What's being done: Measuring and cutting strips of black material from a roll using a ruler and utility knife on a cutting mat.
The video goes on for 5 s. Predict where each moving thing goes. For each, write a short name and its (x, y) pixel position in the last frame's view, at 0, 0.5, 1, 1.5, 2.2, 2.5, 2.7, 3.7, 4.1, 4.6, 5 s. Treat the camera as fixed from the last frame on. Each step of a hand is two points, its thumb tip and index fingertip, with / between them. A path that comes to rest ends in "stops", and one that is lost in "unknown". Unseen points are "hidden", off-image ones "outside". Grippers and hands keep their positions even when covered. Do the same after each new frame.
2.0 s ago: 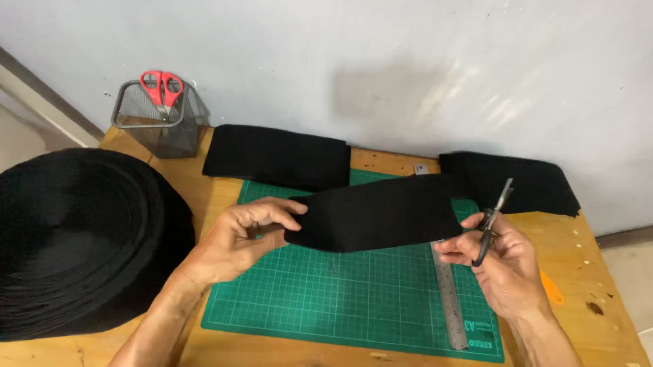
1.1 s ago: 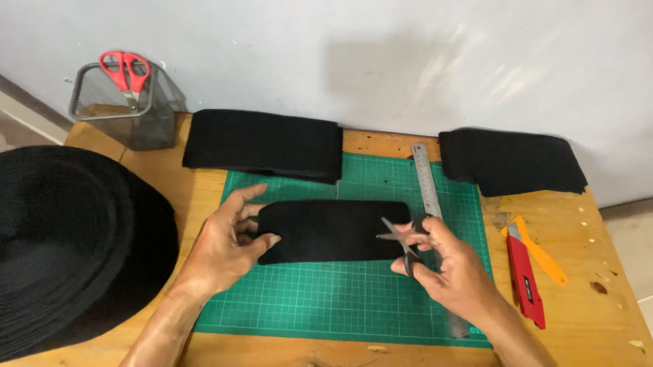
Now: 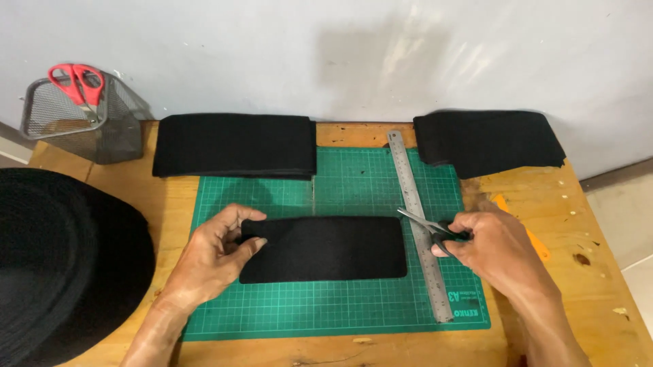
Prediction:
black fabric strip: (322, 249) (322, 243) (326, 239) (336, 232) (405, 188) (489, 137) (490, 134) stops
left hand: (262, 239)/(265, 224) (259, 230)/(258, 207) (258, 229)/(252, 213) (250, 220)/(249, 209) (233, 214)/(226, 202) (246, 216)/(240, 204) (247, 215)/(240, 204) (259, 225)/(254, 207) (271, 192)/(268, 172) (278, 172)/(270, 147) (274, 167)/(273, 150)
right hand: (438, 248)/(449, 238) (444, 251)/(453, 251) (378, 237)/(390, 222) (410, 211)/(400, 202) (493, 174)/(507, 190) (574, 131)/(591, 138) (569, 127)/(579, 125) (470, 176)/(481, 169) (425, 215)/(434, 207) (402, 233)/(410, 210) (401, 233)/(410, 211)

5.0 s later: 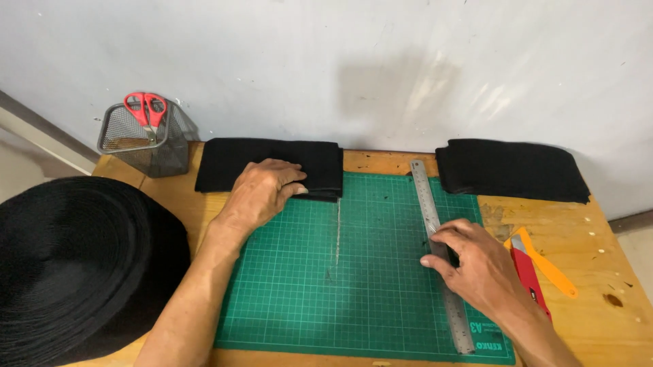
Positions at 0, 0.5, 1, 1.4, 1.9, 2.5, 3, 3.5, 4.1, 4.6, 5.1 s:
black fabric strip: (270, 163) (270, 163) (271, 164) (301, 168) (379, 217) (377, 260) (376, 239) (372, 228) (371, 219) (370, 215) (365, 214)
left hand: (305, 190)/(305, 174) (311, 195)/(303, 173) (309, 194)/(306, 176) (294, 177)/(297, 174) (371, 197)/(373, 182) (343, 260)/(332, 243) (306, 218)/(312, 209) (310, 196)/(315, 184) (302, 171)/(311, 161) (296, 180)/(311, 153) (306, 179)/(309, 149)
right hand: (424, 259)/(433, 239) (424, 261)/(433, 241) (424, 260)/(432, 242) (424, 261)/(434, 242) (430, 270)/(459, 211) (447, 249)/(447, 249) (457, 237)/(462, 251) (454, 242)/(453, 245) (449, 240)/(454, 246) (445, 242)/(451, 246) (442, 247)/(440, 238)

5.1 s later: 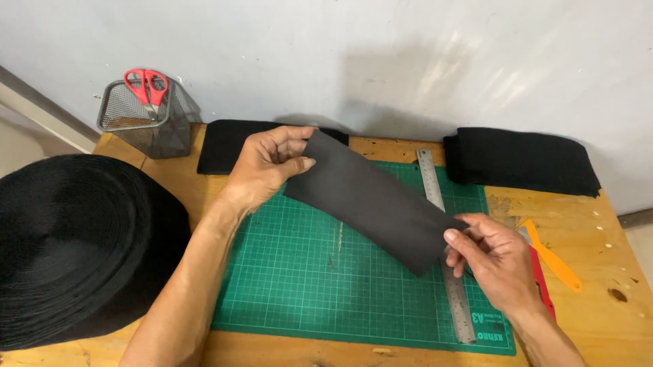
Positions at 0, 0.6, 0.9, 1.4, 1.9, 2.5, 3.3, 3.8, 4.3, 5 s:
black fabric strip: (370, 200) (400, 279) (395, 276) (371, 198) (358, 168) (375, 180) (389, 168) (382, 162) (371, 153) (395, 190)
left hand: (312, 163)/(315, 132) (382, 232)/(389, 200) (402, 238)/(393, 215) (343, 154)/(337, 137) (307, 131)/(310, 100) (328, 151)/(333, 113) (359, 198)/(364, 135) (354, 190)/(362, 138) (339, 175)/(340, 142) (367, 203)/(378, 176)
right hand: (448, 236)/(446, 227) (468, 254)/(458, 241) (458, 240)/(453, 192) (403, 244)/(407, 211) (397, 213)/(407, 172) (412, 218)/(423, 180) (418, 214)/(431, 178) (414, 220)/(426, 186) (423, 220)/(424, 195) (435, 214)/(432, 194)

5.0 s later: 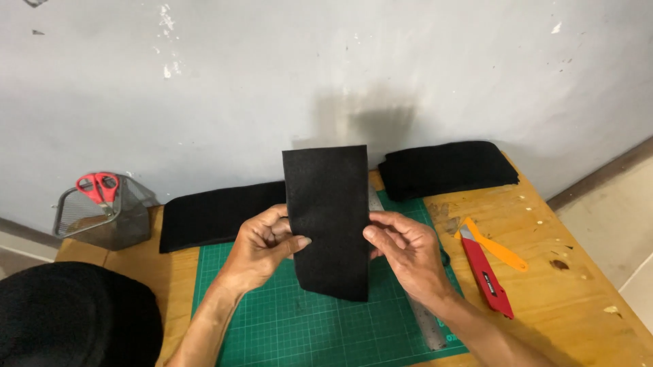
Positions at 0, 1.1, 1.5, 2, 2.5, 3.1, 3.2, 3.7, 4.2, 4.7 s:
black fabric strip: (329, 221) (343, 225) (339, 226) (326, 247) (280, 219) (282, 204) (284, 206) (285, 201) (287, 200) (338, 289)
left hand: (306, 239)/(310, 213) (311, 245)/(319, 223) (314, 250)/(313, 235) (318, 238)/(312, 218) (255, 200)/(242, 190) (250, 197)/(240, 187) (252, 197)/(242, 190) (248, 191)/(237, 185) (243, 192)/(232, 186) (305, 258)/(325, 242)
right hand: (368, 233)/(365, 216) (378, 222)/(378, 213) (375, 224)/(374, 214) (364, 240)/(363, 232) (349, 256)/(346, 244) (365, 237)/(361, 219) (365, 234)/(361, 219) (351, 248)/(363, 210) (359, 238)/(367, 231) (373, 226)/(374, 214)

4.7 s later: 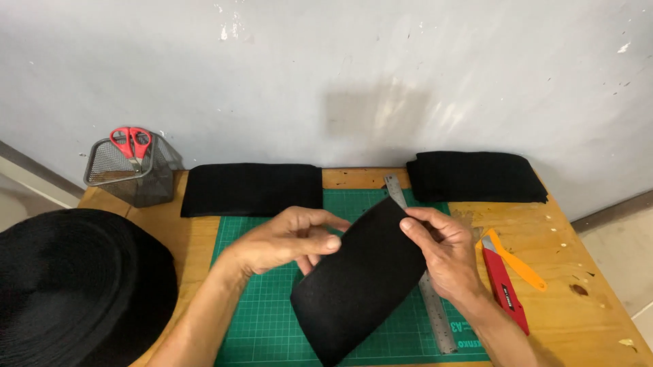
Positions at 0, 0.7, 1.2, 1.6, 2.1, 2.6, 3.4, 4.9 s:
black fabric strip: (362, 280) (367, 234) (360, 238) (361, 237) (360, 235) (344, 244) (345, 244) (366, 224)
left hand: (339, 244)/(354, 232) (329, 199)/(335, 194) (329, 200)/(329, 189) (335, 215)/(328, 189) (327, 211)/(331, 184) (319, 195)/(311, 195) (321, 196)/(286, 207) (320, 223)/(329, 207)
right hand: (403, 224)/(405, 211) (383, 239)/(381, 216) (384, 239)/(383, 211) (383, 238)/(382, 211) (381, 238)/(383, 211) (370, 254)/(370, 238) (371, 253)/(377, 255) (409, 230)/(406, 211)

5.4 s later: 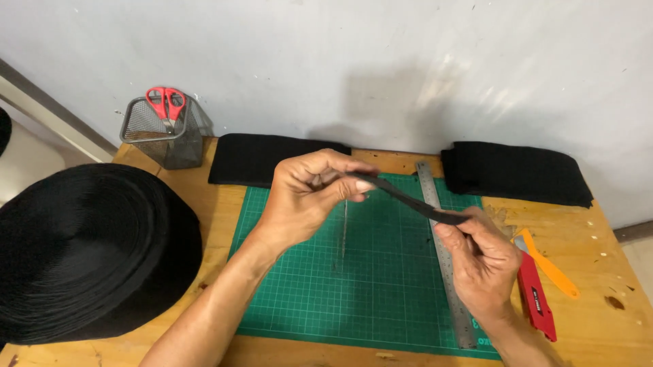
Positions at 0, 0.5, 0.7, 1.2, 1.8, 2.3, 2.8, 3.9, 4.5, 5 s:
black fabric strip: (406, 200) (398, 212) (407, 220) (412, 223) (412, 219) (413, 212) (415, 207) (339, 196) (336, 196) (365, 229)
left hand: (363, 185)/(364, 171) (359, 166)/(357, 169) (376, 184)/(381, 176) (386, 239)/(393, 182) (381, 226)/(382, 194) (371, 222)/(381, 193) (370, 231)/(383, 191) (326, 163)/(320, 143) (319, 153)/(313, 136) (368, 199)/(367, 183)
right hand: (440, 228)/(438, 225) (429, 230)/(432, 224) (440, 219)/(440, 213) (443, 208)/(442, 208) (446, 208)/(449, 204) (439, 217)/(449, 194) (441, 217)/(447, 195) (393, 262)/(388, 233) (396, 259)/(394, 224) (414, 239)/(407, 221)

